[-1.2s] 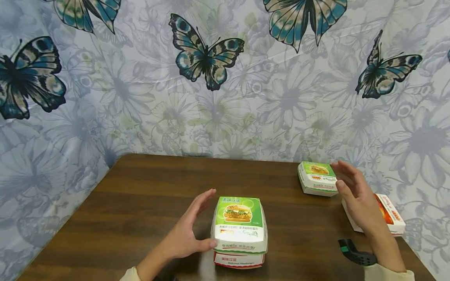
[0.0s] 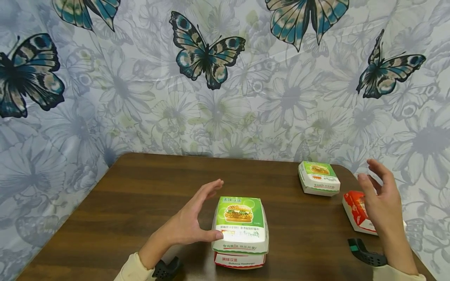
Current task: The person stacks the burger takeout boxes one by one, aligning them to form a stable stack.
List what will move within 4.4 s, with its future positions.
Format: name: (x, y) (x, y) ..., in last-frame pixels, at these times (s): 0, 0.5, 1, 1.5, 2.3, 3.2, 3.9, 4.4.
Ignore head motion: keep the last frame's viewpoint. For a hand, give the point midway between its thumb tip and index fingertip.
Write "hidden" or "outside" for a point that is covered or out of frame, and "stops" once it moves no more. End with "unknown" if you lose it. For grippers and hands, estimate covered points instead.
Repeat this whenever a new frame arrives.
right hand: (369, 168) (391, 172) (400, 179) (402, 185) (393, 195) (382, 202) (382, 206) (382, 207)

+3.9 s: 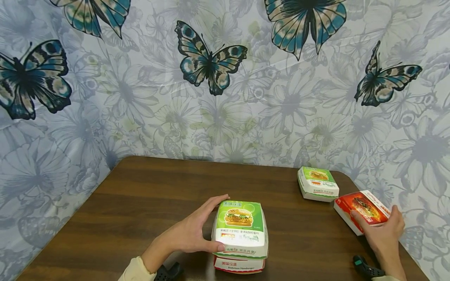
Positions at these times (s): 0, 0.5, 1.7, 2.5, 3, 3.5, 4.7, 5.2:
red burger box: (363, 212) (364, 211) (364, 210) (367, 200) (370, 193) (371, 185) (364, 175) (363, 173)
right hand: (381, 211) (380, 212) (380, 212) (385, 202) (387, 194) (387, 188) (379, 174) (378, 172)

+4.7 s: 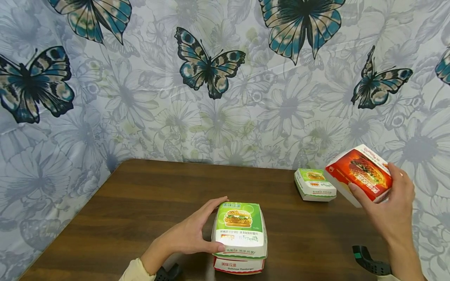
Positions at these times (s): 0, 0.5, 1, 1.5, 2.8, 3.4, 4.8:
red burger box: (359, 176) (357, 174) (356, 174) (350, 173) (316, 181) (298, 188) (252, 204)
right hand: (374, 175) (373, 173) (372, 173) (366, 174) (329, 184) (308, 189) (260, 208)

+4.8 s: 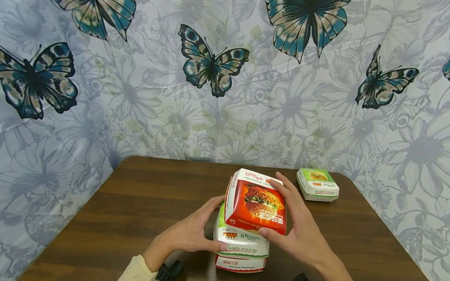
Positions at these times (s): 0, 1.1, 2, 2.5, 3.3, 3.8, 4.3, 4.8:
red burger box: (256, 203) (245, 213) stops
left hand: (228, 221) (227, 220) (223, 215) (217, 210) (223, 197) (227, 191) stops
right hand: (264, 207) (252, 216) (253, 217) (255, 215) (291, 187) (314, 175) (329, 170) (335, 167)

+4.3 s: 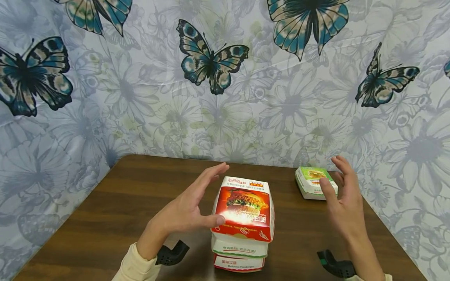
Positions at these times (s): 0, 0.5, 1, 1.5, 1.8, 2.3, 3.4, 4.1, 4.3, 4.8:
right hand: (329, 169) (335, 167) (332, 167) (332, 174) (334, 178) (330, 188) stops

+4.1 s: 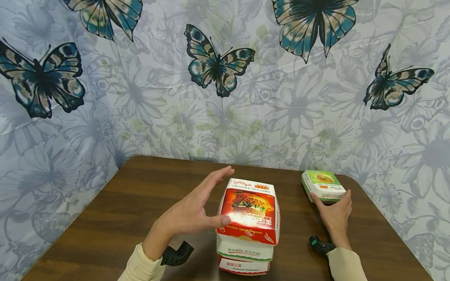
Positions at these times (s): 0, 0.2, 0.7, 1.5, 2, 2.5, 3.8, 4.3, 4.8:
green and white burger box: (324, 187) (324, 187) (325, 184) (325, 178) (329, 173) (331, 170) (335, 156) (333, 153) (331, 151)
right hand: (335, 192) (336, 193) (336, 191) (337, 184) (340, 180) (344, 176) (346, 162) (345, 159) (344, 158)

